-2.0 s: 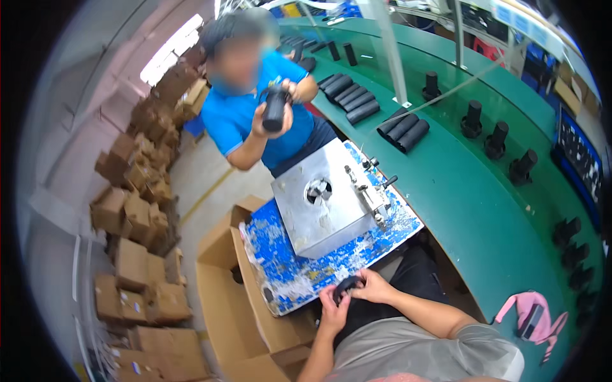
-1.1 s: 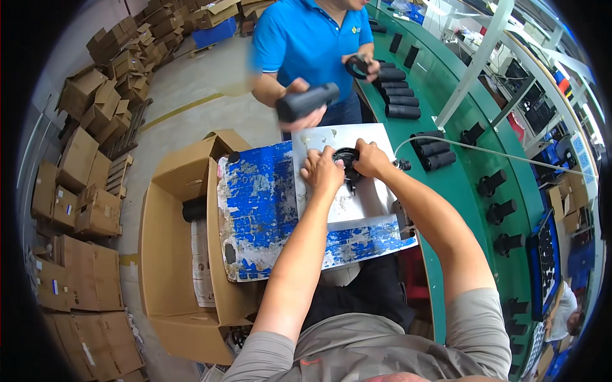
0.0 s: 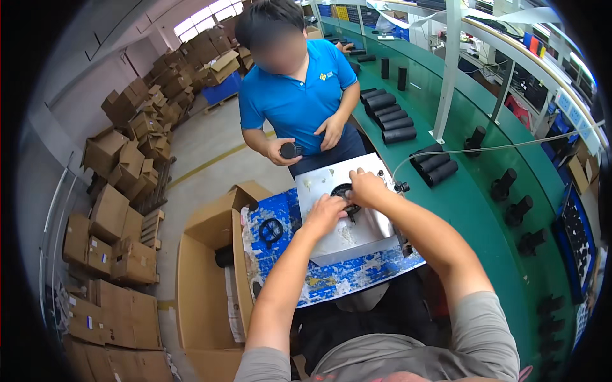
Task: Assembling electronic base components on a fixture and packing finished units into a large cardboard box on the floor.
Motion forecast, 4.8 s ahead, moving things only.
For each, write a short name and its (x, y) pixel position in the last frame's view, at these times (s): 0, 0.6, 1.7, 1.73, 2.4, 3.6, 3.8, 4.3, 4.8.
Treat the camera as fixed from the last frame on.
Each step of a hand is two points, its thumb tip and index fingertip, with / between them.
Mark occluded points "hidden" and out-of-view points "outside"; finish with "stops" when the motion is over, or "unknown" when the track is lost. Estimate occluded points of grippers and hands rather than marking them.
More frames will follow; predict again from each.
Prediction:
black spoked plastic ring: hidden hidden hidden hidden (231, 273) (351, 317) (343, 319) (344, 315) (348, 315)
left hand: (345, 216)/(348, 203) (345, 216)/(353, 210) (269, 259)/(264, 259) (265, 264)/(261, 265) (230, 272)/(231, 272) (334, 313)/(346, 304) (345, 318)/(344, 310) (342, 315)/(336, 302) (346, 319)/(339, 303)
right hand: (352, 194)/(356, 179) (349, 194)/(348, 185) (390, 308)/(392, 308) (387, 311)/(390, 310) (382, 311)/(384, 310) (353, 307)/(352, 310) (344, 313)/(349, 314) (351, 309)/(351, 311) (352, 314)/(356, 311)

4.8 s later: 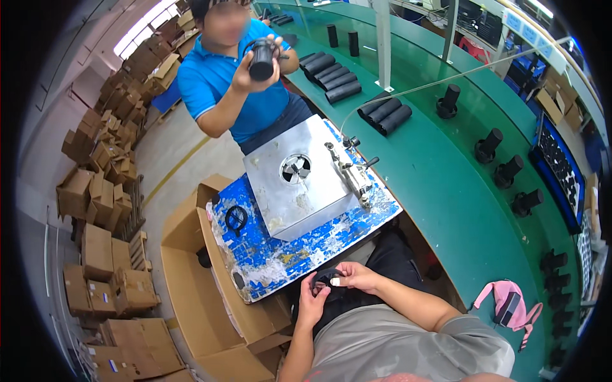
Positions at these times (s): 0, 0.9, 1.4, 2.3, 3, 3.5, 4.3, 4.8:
black spoked plastic ring: (328, 284) (301, 165) (302, 164) (303, 165) (296, 165) stops
black spoked plastic ring: (235, 218) (235, 218) (235, 218) (235, 218) (233, 214) (283, 264) (309, 272) (306, 279)
left hand: (328, 288)/(317, 274) (296, 168)/(284, 161) (306, 175)/(285, 158) (306, 182)/(307, 169) (251, 206)/(244, 204) (293, 275)/(289, 275) (318, 277)/(312, 268) (314, 288)/(304, 274)
right hand: (331, 283)/(335, 278) (305, 161)/(308, 143) (307, 164)/(313, 151) (308, 157)/(306, 142) (322, 158)/(321, 149) (316, 281)/(320, 270) (322, 274)/(325, 275) (318, 287)/(317, 279)

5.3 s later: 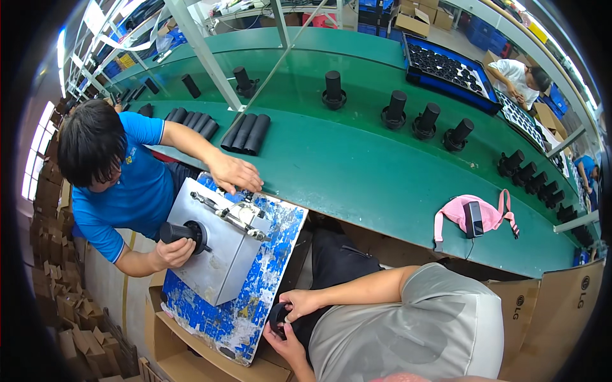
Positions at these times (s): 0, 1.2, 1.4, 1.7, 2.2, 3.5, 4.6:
black spoked plastic ring: (281, 319) (196, 234) (199, 235) (200, 233) (197, 233) (185, 241) (185, 241)
black spoked plastic ring: hidden hidden hidden hidden hidden (200, 372) (225, 358)
left hand: (287, 326)/(269, 321) (193, 238)/(181, 235) (195, 241)/(184, 236) (197, 238)/(184, 233) (209, 241)/(183, 233) (196, 300)/(185, 299) (226, 359)/(219, 361)
right hand: (289, 322)/(284, 312) (197, 228)/(189, 215) (200, 228)/(191, 214) (202, 225)/(195, 211) (226, 176)/(223, 172) (192, 231)/(180, 227) (249, 340)/(245, 337)

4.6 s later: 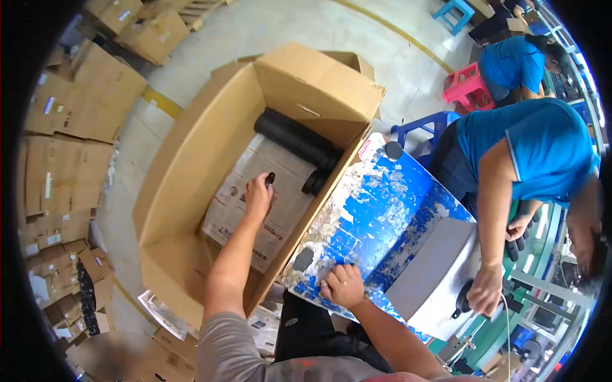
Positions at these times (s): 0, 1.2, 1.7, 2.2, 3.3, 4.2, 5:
black spoked plastic ring: (269, 180) (413, 364) (432, 343) (466, 276) (468, 282) (469, 296) (470, 294)
left hand: (269, 187)/(264, 173) (411, 364)/(419, 339) (426, 349)/(437, 333) (465, 271)/(470, 261) (456, 294)/(473, 279) (398, 312)/(408, 308) (320, 184)/(311, 177)
right hand: (325, 283)/(330, 279) (425, 371)/(422, 366) (429, 345)/(436, 340) (470, 277)/(481, 272) (480, 312)/(485, 305) (471, 296)/(478, 292) (339, 281)/(344, 278)

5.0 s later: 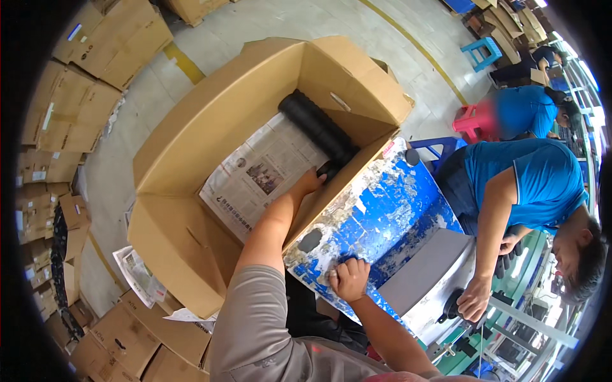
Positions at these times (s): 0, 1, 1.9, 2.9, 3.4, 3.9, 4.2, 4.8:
black spoked plastic ring: (327, 171) (350, 380) (376, 345) (455, 292) (452, 288) (454, 293) (458, 301) (450, 286)
black-handled valve lever: hidden hidden (444, 344) (444, 344) (444, 344) (437, 329) hidden hidden
left hand: (326, 176)/(318, 168) (344, 380)/(349, 376) (375, 341)/(377, 332) (452, 284)/(460, 272) (445, 288)/(461, 269) (440, 300)/(459, 269) (440, 302)/(457, 298) (435, 293)/(437, 291)
right hand: (334, 272)/(340, 270) (357, 366)/(350, 340) (382, 338)/(376, 334) (456, 293)/(467, 292) (450, 286)/(462, 280) (432, 328)/(433, 322) (466, 308)/(473, 302) (455, 276)/(464, 269)

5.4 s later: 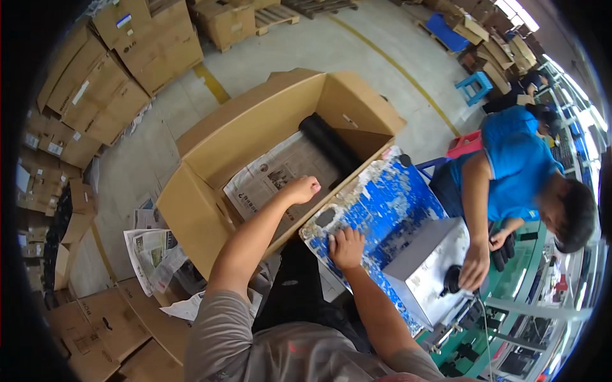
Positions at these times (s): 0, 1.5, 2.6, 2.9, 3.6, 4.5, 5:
black spoked plastic ring: hidden (387, 314) (439, 293) (447, 265) stops
left hand: (319, 184)/(316, 183) (380, 321)/(390, 299) (433, 291)/(443, 274) (445, 264)/(450, 251) (431, 274)/(452, 245) (436, 283)/(451, 250) (434, 277)/(444, 273)
right hand: (332, 237)/(338, 238) (375, 330)/(387, 326) (442, 301)/(454, 300) (451, 270)/(461, 269) (462, 273)/(468, 267) (436, 326)/(440, 318) (448, 265)/(458, 262)

